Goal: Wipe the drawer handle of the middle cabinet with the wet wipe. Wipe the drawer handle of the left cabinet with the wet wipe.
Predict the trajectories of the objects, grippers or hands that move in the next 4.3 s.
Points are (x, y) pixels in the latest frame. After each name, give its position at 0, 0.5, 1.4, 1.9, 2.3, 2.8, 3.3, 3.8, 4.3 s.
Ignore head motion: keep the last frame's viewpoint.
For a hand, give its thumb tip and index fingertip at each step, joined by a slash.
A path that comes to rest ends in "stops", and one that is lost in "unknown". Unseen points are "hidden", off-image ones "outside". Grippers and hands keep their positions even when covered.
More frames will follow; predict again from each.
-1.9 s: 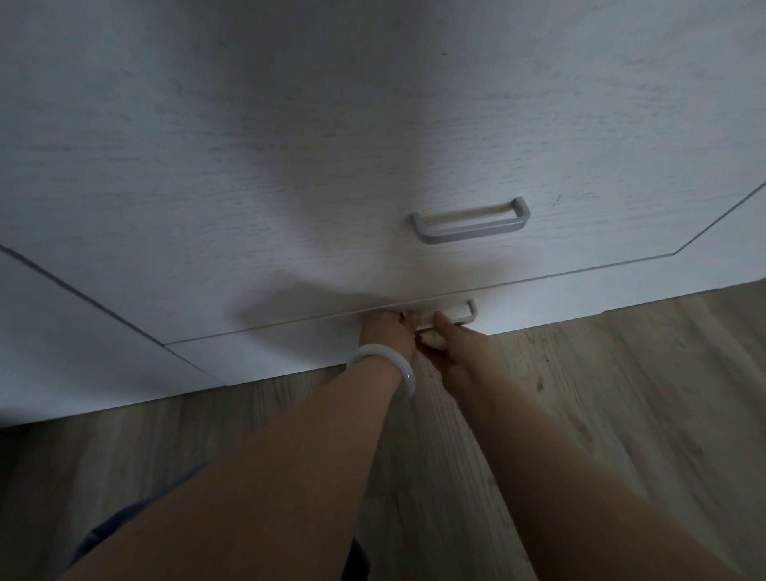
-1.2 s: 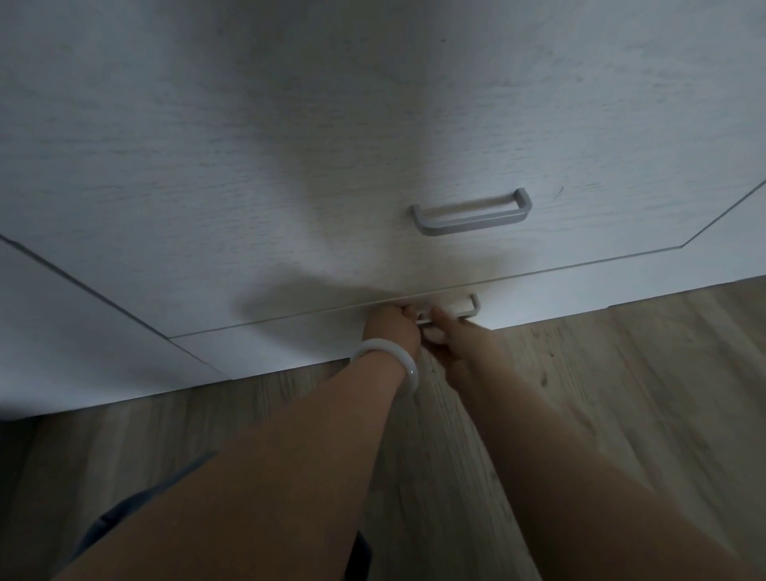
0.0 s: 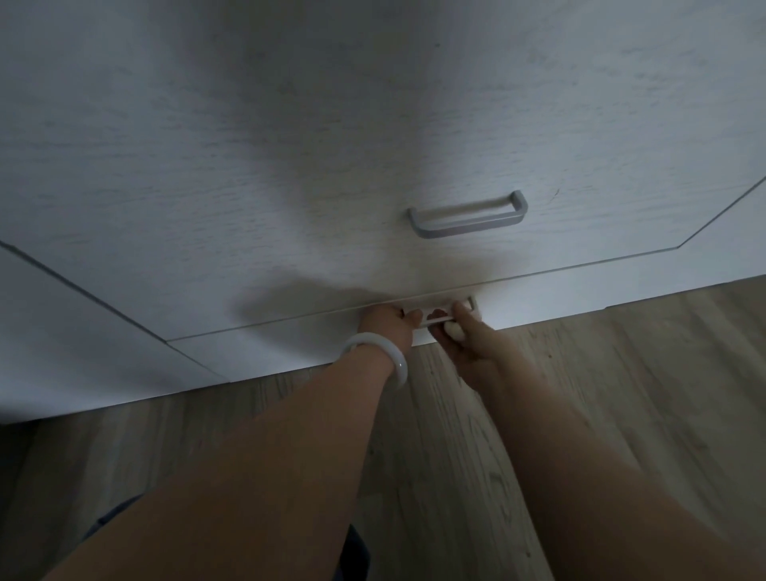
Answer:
white wet wipe: (454, 328) (439, 339) (413, 344) (439, 322) (451, 324) (419, 407) hidden hidden hidden
left hand: (420, 310)/(412, 322) (412, 309)/(411, 327) (418, 315)/(416, 330) (421, 323)/(414, 327) (430, 338)/(410, 314) (436, 453)/(417, 402) unknown
right hand: (447, 305)/(444, 310) (434, 325)/(437, 321) (412, 336)/(409, 329) (440, 328)/(440, 311) (455, 328)/(447, 316) (420, 418)/(418, 387) unknown

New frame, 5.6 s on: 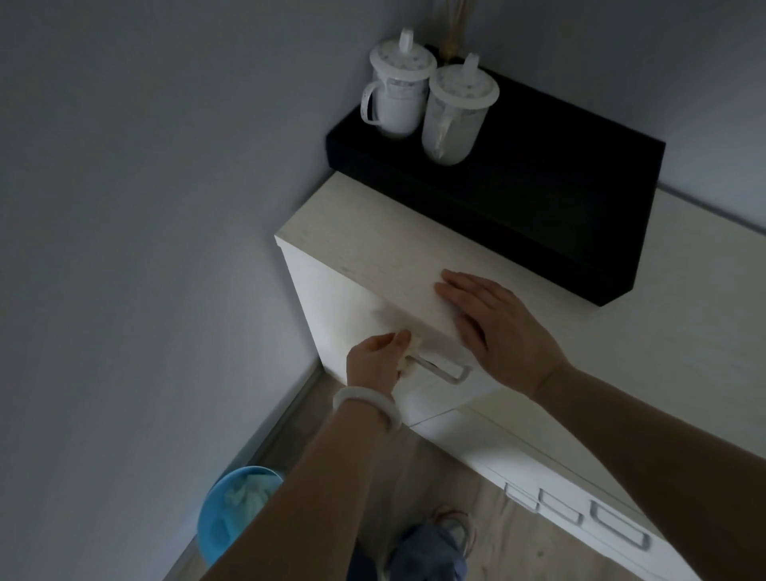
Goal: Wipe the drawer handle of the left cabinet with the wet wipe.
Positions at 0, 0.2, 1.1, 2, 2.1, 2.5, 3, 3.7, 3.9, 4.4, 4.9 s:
white wet wipe: (407, 355) (410, 359) (412, 358) (461, 388) (467, 391) (468, 387) (444, 384) (443, 392) (456, 396) stops
left hand: (408, 336)/(407, 336) (411, 338)/(407, 343) (418, 351)/(417, 360) unknown

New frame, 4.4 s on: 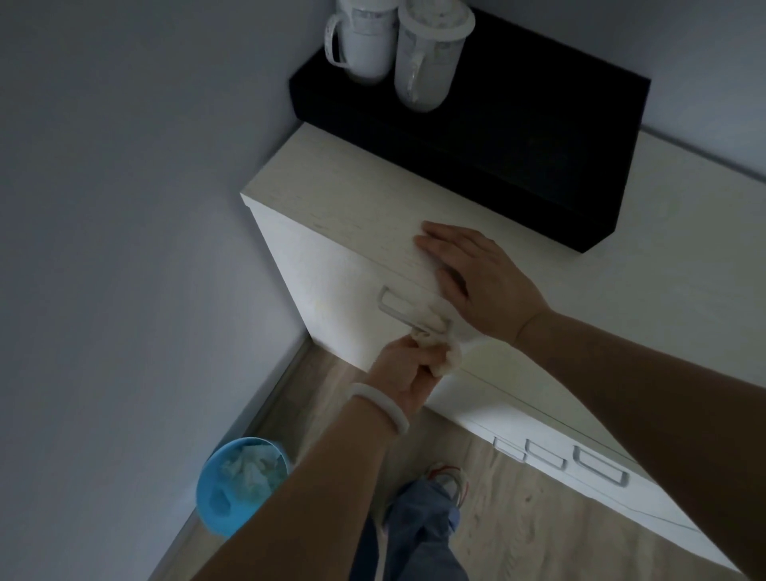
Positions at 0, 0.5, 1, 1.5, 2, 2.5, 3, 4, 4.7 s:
white wet wipe: (438, 352) (440, 349) (414, 345) (367, 296) (378, 301) (392, 317) (387, 309) (382, 300) (407, 316)
left hand: (445, 357)/(447, 339) (453, 359)/(450, 343) (423, 353)/(428, 337) (371, 300)/(376, 284) (377, 282)/(377, 290) (391, 301)/(383, 299) (379, 295)/(383, 288) (383, 293)/(376, 295) (402, 315)/(399, 317)

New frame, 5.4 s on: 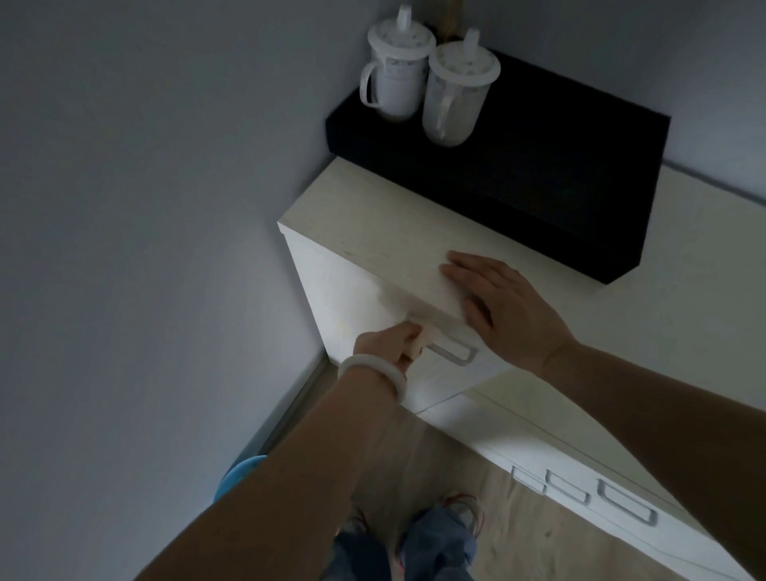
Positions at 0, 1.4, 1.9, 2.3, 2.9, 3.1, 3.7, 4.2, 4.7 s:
white wet wipe: (418, 338) (420, 333) (434, 342) (443, 349) (464, 349) (457, 349) (454, 347) (450, 348) (418, 331)
left hand: (421, 332)/(416, 336) (420, 335)/(425, 337) (443, 344)/(443, 348) (454, 350)/(454, 355) (485, 357)/(477, 355) (476, 363)/(473, 360) (473, 358)/(469, 361) (458, 360)/(455, 360) (423, 334)/(419, 336)

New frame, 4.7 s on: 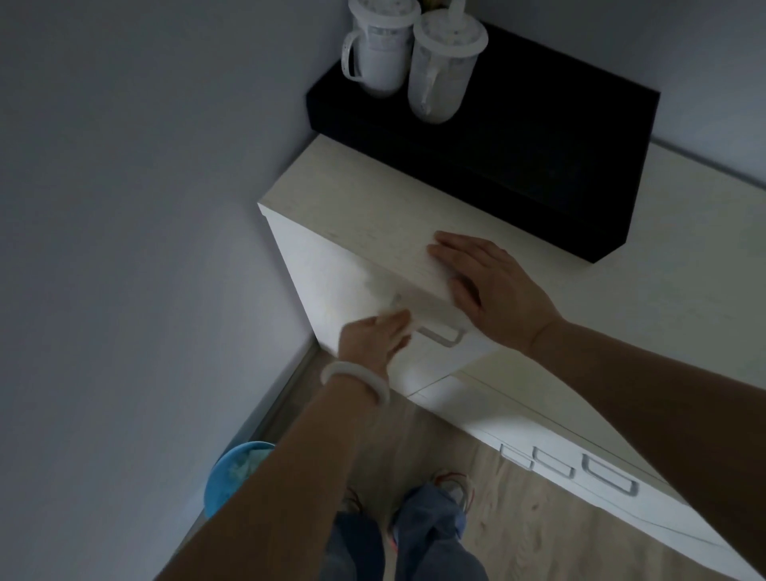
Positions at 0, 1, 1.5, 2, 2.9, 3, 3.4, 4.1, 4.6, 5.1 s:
white wet wipe: (405, 313) (401, 322) (421, 332) (445, 344) (444, 343) (444, 341) (381, 321) (442, 341) (434, 338) (395, 315)
left hand: (410, 316)/(406, 318) (398, 309)/(403, 311) (431, 326)/(428, 331) (451, 333)/(448, 341) (452, 367)/(459, 332) (447, 363)/(455, 337) (384, 299)/(404, 309) (448, 334)/(447, 339) (444, 333)/(442, 337) (397, 306)/(397, 311)

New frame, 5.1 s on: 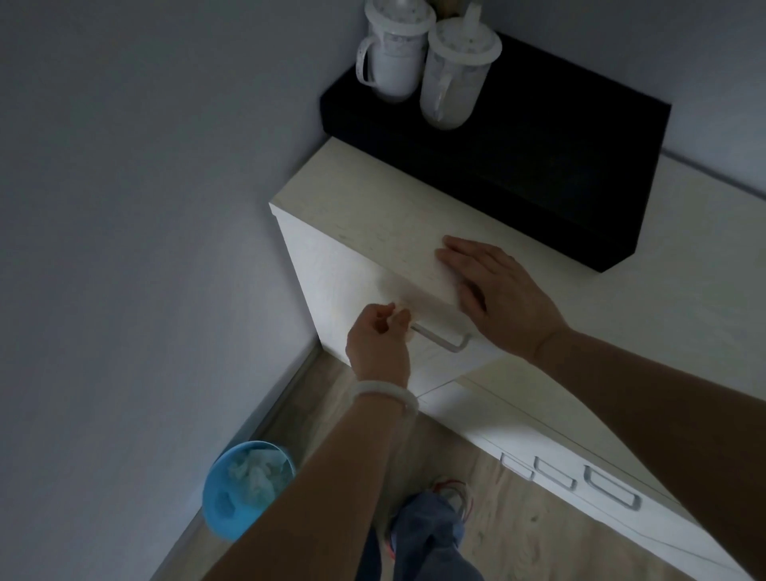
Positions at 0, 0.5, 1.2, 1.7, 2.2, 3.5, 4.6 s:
white wet wipe: (401, 317) (462, 346) (412, 328) (442, 343) (425, 332) (406, 317) (373, 346)
left hand: (403, 309)/(403, 314) (478, 349)/(473, 348) (426, 324)/(425, 321) (454, 346)/(453, 356) (442, 334)/(437, 340) (415, 315)/(407, 317) (373, 351)/(377, 354)
right hand: (460, 282)/(444, 247) (461, 282)/(444, 249) (460, 282)/(446, 248) (461, 281)/(445, 248) (461, 282)/(444, 248) (460, 280)/(444, 248) (461, 318)/(452, 273)

